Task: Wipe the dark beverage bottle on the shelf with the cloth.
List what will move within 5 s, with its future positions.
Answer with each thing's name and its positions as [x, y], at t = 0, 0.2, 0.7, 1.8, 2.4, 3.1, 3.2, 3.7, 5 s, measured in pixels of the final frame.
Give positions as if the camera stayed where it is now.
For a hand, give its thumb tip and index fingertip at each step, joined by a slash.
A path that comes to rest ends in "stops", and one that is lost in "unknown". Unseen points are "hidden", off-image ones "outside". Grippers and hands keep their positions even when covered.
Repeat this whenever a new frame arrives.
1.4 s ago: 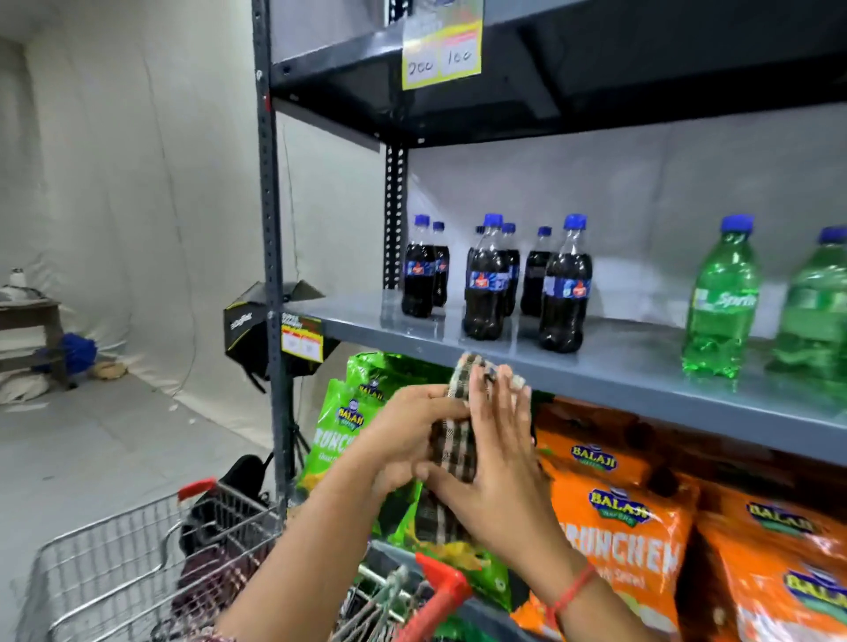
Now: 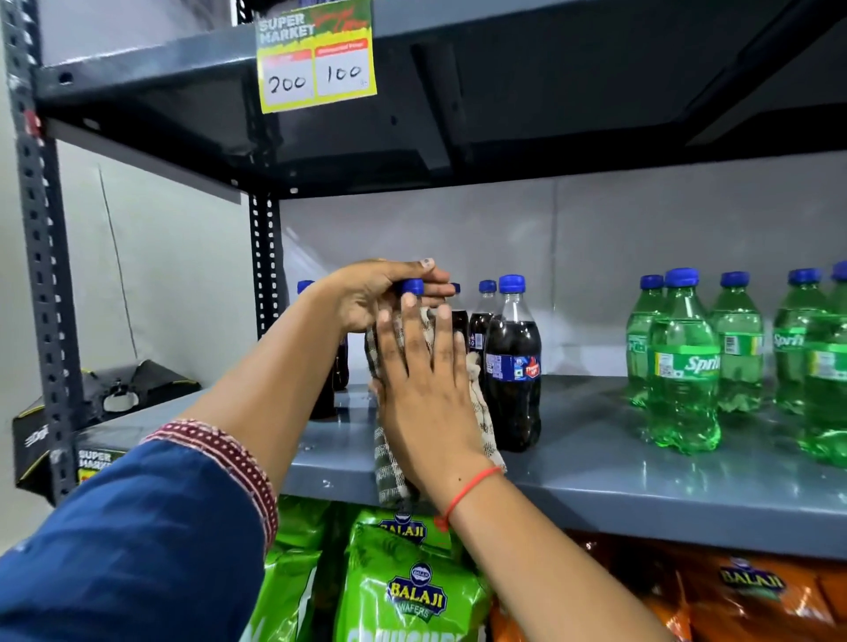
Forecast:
checkered cloth: [413, 404] [409, 405] [414, 402] [404, 398] [416, 412] [517, 414] [512, 413] [526, 419] [528, 411]
left hand: [433, 267]/[448, 281] [430, 266]/[445, 282] [435, 266]/[449, 284] [436, 269]/[449, 285] [438, 264]/[446, 270] [529, 275]/[543, 271] stops
right hand: [377, 375]/[388, 303] [379, 360]/[388, 293] [380, 361]/[385, 294] [360, 380]/[420, 294] [435, 410]/[432, 316] [504, 385]/[485, 321] [500, 387]/[470, 334] [513, 383]/[473, 375] [518, 437]/[469, 380]

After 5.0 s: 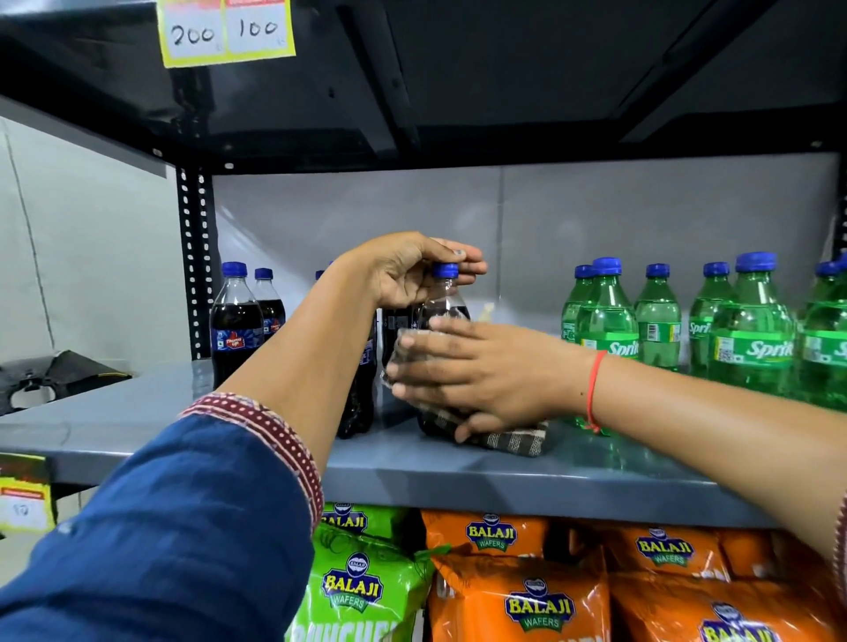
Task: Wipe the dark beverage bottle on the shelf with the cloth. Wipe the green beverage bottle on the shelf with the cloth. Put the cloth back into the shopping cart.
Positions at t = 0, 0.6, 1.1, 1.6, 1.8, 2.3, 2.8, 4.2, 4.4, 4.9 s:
checkered cloth: [461, 397] [549, 383] [641, 390] [628, 391] [631, 375] [624, 364] [639, 399] outside outside hidden
left hand: [462, 261]/[483, 259] [464, 242]/[489, 236] [635, 239]/[644, 246] [607, 255]/[628, 260] [606, 256]/[628, 261] [608, 257]/[630, 263] [612, 259]/[634, 262] outside outside unknown
right hand: [450, 423]/[402, 368] [531, 392]/[481, 387] [632, 394]/[578, 374] [602, 400]/[561, 351] [605, 390]/[565, 338] [605, 394]/[566, 340] [636, 399]/[587, 399] outside outside outside

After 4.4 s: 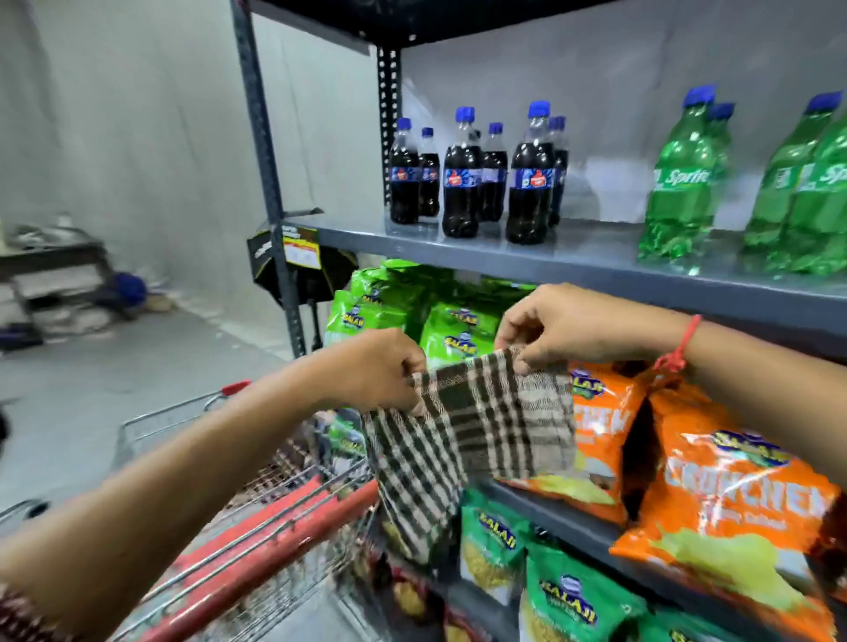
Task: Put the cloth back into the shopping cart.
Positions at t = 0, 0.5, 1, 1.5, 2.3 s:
checkered cloth: [461, 434] [341, 520] [309, 553] [301, 564] [302, 565]
left hand: [422, 408]/[401, 395] [269, 483]/[274, 497] [243, 524]/[247, 536] [273, 569]/[239, 578] [277, 593]/[251, 577]
right hand: [516, 371]/[498, 360] [385, 446]/[361, 436] [338, 462]/[320, 476] [332, 523]/[342, 498] [349, 542]/[320, 469]

